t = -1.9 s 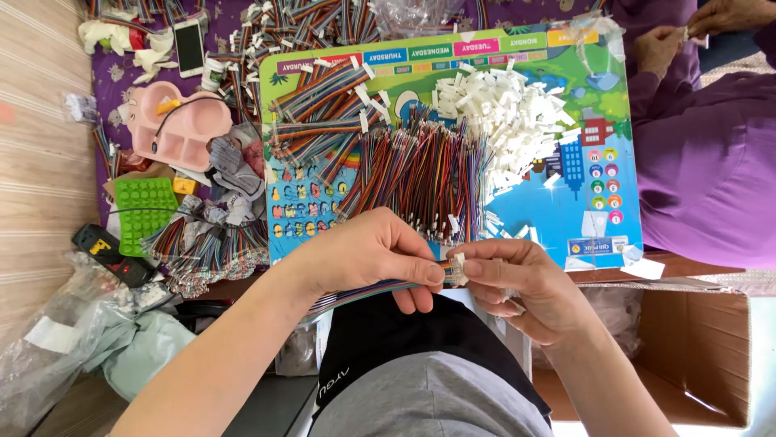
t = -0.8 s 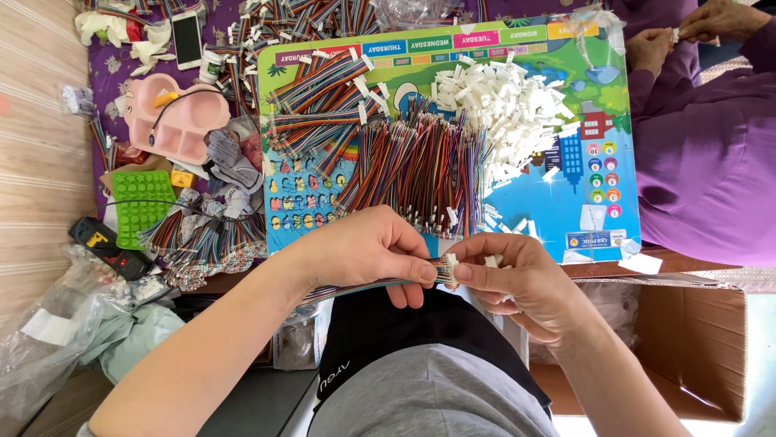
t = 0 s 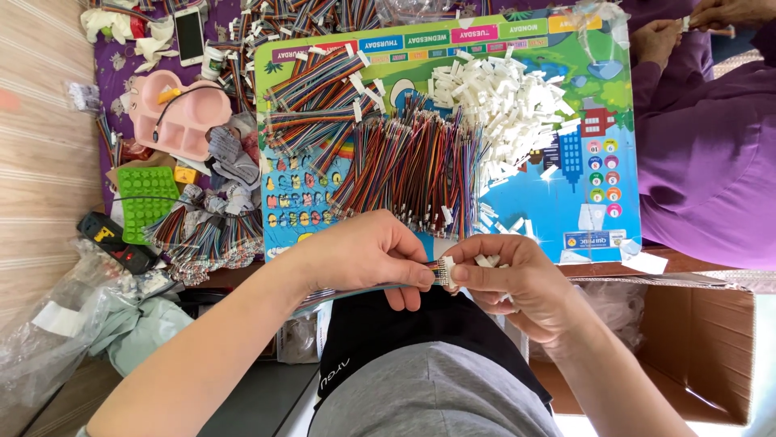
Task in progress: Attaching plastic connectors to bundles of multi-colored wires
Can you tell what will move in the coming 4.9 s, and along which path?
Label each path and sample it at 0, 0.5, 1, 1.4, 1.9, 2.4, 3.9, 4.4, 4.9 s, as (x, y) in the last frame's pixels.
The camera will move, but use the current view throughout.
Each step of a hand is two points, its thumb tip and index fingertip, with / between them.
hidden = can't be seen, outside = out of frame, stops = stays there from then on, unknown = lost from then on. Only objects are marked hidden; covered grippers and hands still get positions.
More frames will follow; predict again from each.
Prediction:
multi-colored wire bundle: (367, 289) (376, 283) (382, 283) (373, 286) (377, 274) (372, 261) (312, 118) hidden hidden
white plastic connector: (449, 272) (454, 264) (450, 256) (443, 259) (441, 263) (444, 257) (363, 122) hidden hidden
left hand: (428, 278)/(432, 288) (438, 272)/(437, 281) (436, 268)/(437, 284) (432, 272)/(430, 290) (422, 262)/(423, 274) (423, 258)/(418, 276) (355, 138)/(355, 152) (378, 217)/(356, 219) (359, 189)/(363, 206)
right hand: (453, 276)/(445, 266) (458, 270)/(449, 258) (452, 263)/(451, 252) (445, 266)/(446, 257) (442, 270)/(442, 260) (445, 261)/(444, 253) (474, 239)/(515, 307) unknown

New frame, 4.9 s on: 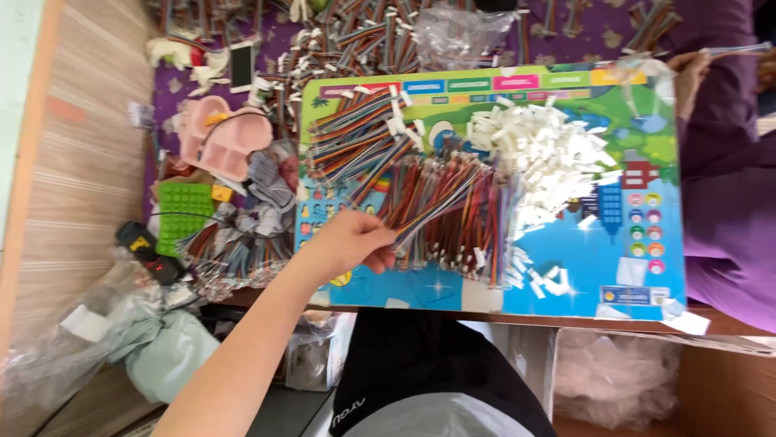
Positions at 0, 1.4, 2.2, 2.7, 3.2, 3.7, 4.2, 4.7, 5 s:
multi-colored wire bundle: (434, 209) (432, 265) (434, 348) (433, 346) (424, 325) (412, 341) (411, 348) (396, 345) (397, 339)
white plastic connector: hidden hidden hidden hidden hidden (473, 310) (476, 322) (479, 329) (478, 329)
handful of white connectors: hidden hidden hidden hidden hidden (522, 330) (522, 351) (536, 359) (536, 359)
left hand: (398, 229)/(400, 247) (431, 215)/(443, 220) (479, 306)/(481, 304) (478, 303)/(474, 319) (474, 294)/(478, 305) (462, 322)/(468, 330) (472, 344)/(479, 351) (464, 342)/(457, 356) (464, 341)/(450, 354)
right hand: (527, 354)/(545, 394) (453, 334)/(441, 340) (481, 278)/(468, 276) (490, 282)/(488, 298) (489, 272)/(469, 276) (491, 293)/(481, 285) (480, 328)/(462, 317) (488, 334)/(470, 318) (486, 334)/(468, 316)

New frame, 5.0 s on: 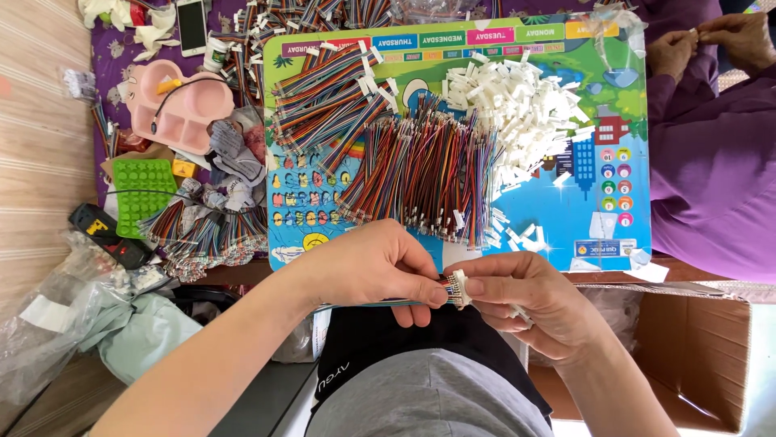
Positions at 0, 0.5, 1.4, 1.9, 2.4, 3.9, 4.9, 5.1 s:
multi-colored wire bundle: (381, 302) (379, 300) (379, 307) (381, 299) (380, 282) (408, 293) (395, 284) (397, 282)
white plastic connector: (461, 288) (457, 287) (452, 294) (455, 287) (450, 270) (471, 281) (462, 277) (464, 277)
handful of white connectors: (517, 312) (509, 301) (498, 294) (499, 293) (492, 284) (520, 312) (510, 312) (512, 312)
left hand: (448, 299)/(435, 313) (447, 297)/(433, 311) (442, 301)/(432, 313) (440, 290)/(434, 309) (443, 273)/(423, 294) (461, 257)/(450, 271) (459, 265)/(442, 276) (456, 261)/(444, 283)
right hand: (469, 291)/(450, 275) (464, 291)/(450, 277) (453, 296)/(450, 290) (455, 291)/(454, 283) (453, 275)/(449, 266) (474, 285)/(468, 272) (469, 282)/(462, 270) (468, 282)/(462, 272)

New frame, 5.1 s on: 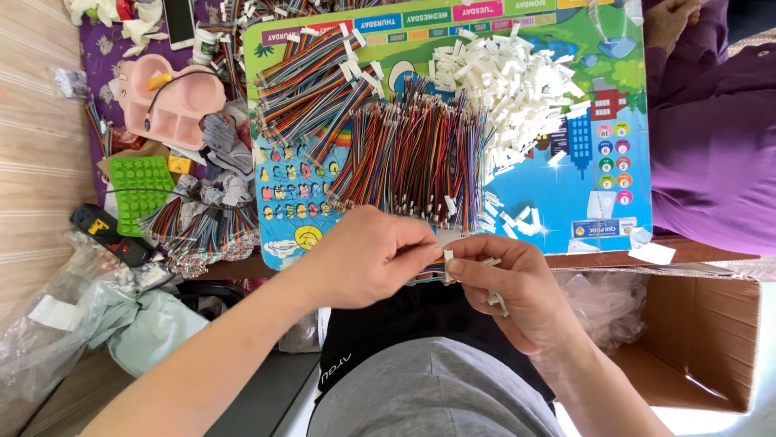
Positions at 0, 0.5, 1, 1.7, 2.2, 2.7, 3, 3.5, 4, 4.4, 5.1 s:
multi-colored wire bundle: (378, 272) (375, 268) (375, 262) (376, 258) (364, 253) (365, 258) (365, 256) (357, 265) stops
white plastic connector: (449, 265) (451, 258) (455, 252) (457, 250) (452, 257) (451, 261) (450, 260) (448, 263) (452, 260) (445, 257) (438, 250)
handful of white connectors: (497, 299) (487, 299) (498, 297) (500, 297) (495, 301) (493, 306) (491, 306) (489, 308) (492, 307) (484, 299) (475, 288)
left hand: (435, 249)/(424, 272) (427, 266)/(411, 292) (431, 264)/(436, 260) (450, 273)/(454, 265) (423, 276)/(405, 276) (421, 272)/(401, 280) (419, 270)/(402, 279) (423, 275)/(406, 279) (431, 271)/(424, 263) (429, 263)/(415, 270) (425, 262)/(410, 268)
right hand: (452, 270)/(447, 260) (452, 261)/(444, 254) (460, 258)/(452, 250) (461, 256)/(452, 249) (452, 264)/(449, 254) (450, 268)/(447, 256) (448, 268)/(446, 256) (446, 267)/(444, 256) (449, 269)/(447, 257) (443, 264)/(442, 254) (440, 254)/(439, 248)

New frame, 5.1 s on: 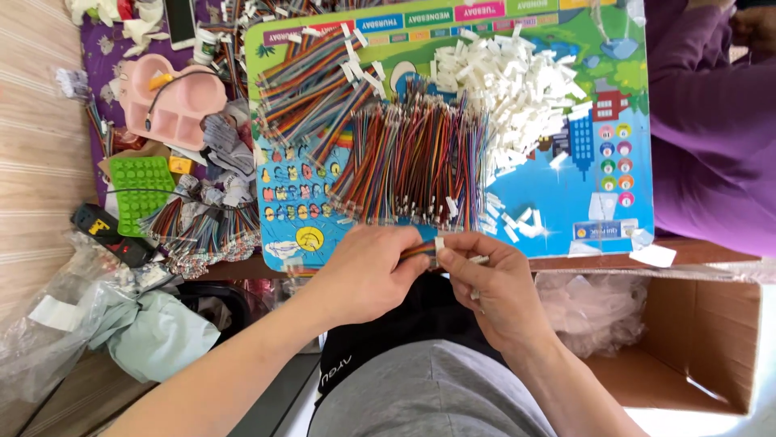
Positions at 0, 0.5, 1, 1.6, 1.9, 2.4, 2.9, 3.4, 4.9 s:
multi-colored wire bundle: (364, 263) (315, 97) hidden hidden hidden hidden hidden hidden hidden
white plastic connector: (439, 250) (369, 81) hidden hidden hidden hidden hidden hidden hidden
multi-colored wire bundle: hidden hidden hidden (436, 187) (419, 188) (406, 204) (407, 212) (406, 290) (395, 300)
handful of white connectors: (477, 289) (496, 272) (446, 272) (465, 290) (460, 300) (464, 308) hidden hidden hidden
left hand: (427, 262)/(411, 268) (357, 150)/(340, 146) (387, 220)/(362, 232) (404, 220)/(416, 209) (435, 238)/(445, 235) (437, 229)/(434, 234) (414, 191)/(424, 198) (455, 231)/(446, 251) (444, 250)/(450, 264)
right hand: (442, 254)/(440, 248) (480, 228)/(466, 234) (420, 232)/(407, 237) (427, 249)/(422, 257) (420, 256)/(441, 286) (423, 266)/(438, 292) (427, 283)/(409, 290) (458, 218)/(443, 221) (440, 224)/(426, 226)

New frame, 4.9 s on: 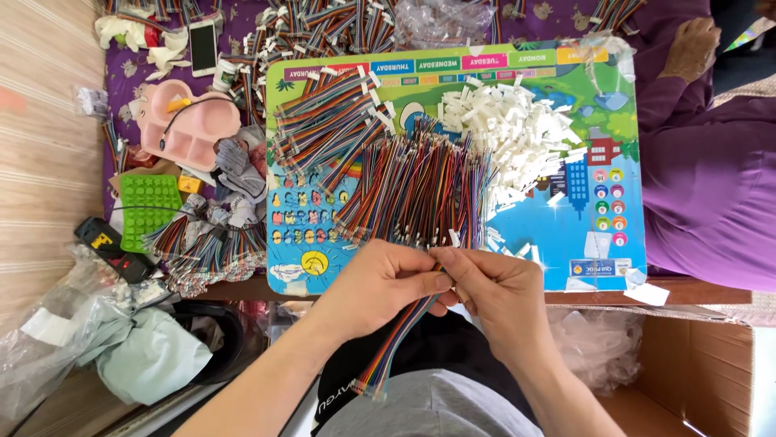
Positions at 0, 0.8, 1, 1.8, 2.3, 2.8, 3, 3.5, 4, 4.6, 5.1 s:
multi-colored wire bundle: (401, 328) (394, 312) (386, 309) (383, 324) (372, 314) (369, 307) (369, 303) (368, 302) (367, 303) (368, 307) (372, 307)
white plastic connector: hidden hidden hidden (444, 288) (453, 300) (446, 301) (446, 302) (448, 301) (448, 299) (450, 305) (451, 306)
handful of white connectors: hidden (480, 315) (478, 288) (474, 329) (494, 326) (492, 328) (490, 331) (488, 328) (485, 326) (491, 333) (494, 333)
left hand: (451, 280)/(455, 294) (439, 273)/(447, 284) (434, 274)/(437, 283) (442, 312)/(444, 323) (428, 315)/(420, 330) (430, 312)/(413, 324) (429, 310)/(414, 322) (429, 312)/(413, 324) (429, 313)/(412, 323) (429, 314)/(418, 329) (434, 314)/(417, 329)
right hand: (447, 255)/(433, 257) (456, 241)/(422, 260) (478, 255)/(447, 236) (441, 283)/(426, 276) (456, 306)/(441, 291) (453, 303)/(434, 286) (452, 305)/(432, 286) (453, 305)/(442, 287) (452, 302)/(446, 285) (457, 309)/(442, 291) (458, 311)/(442, 292)

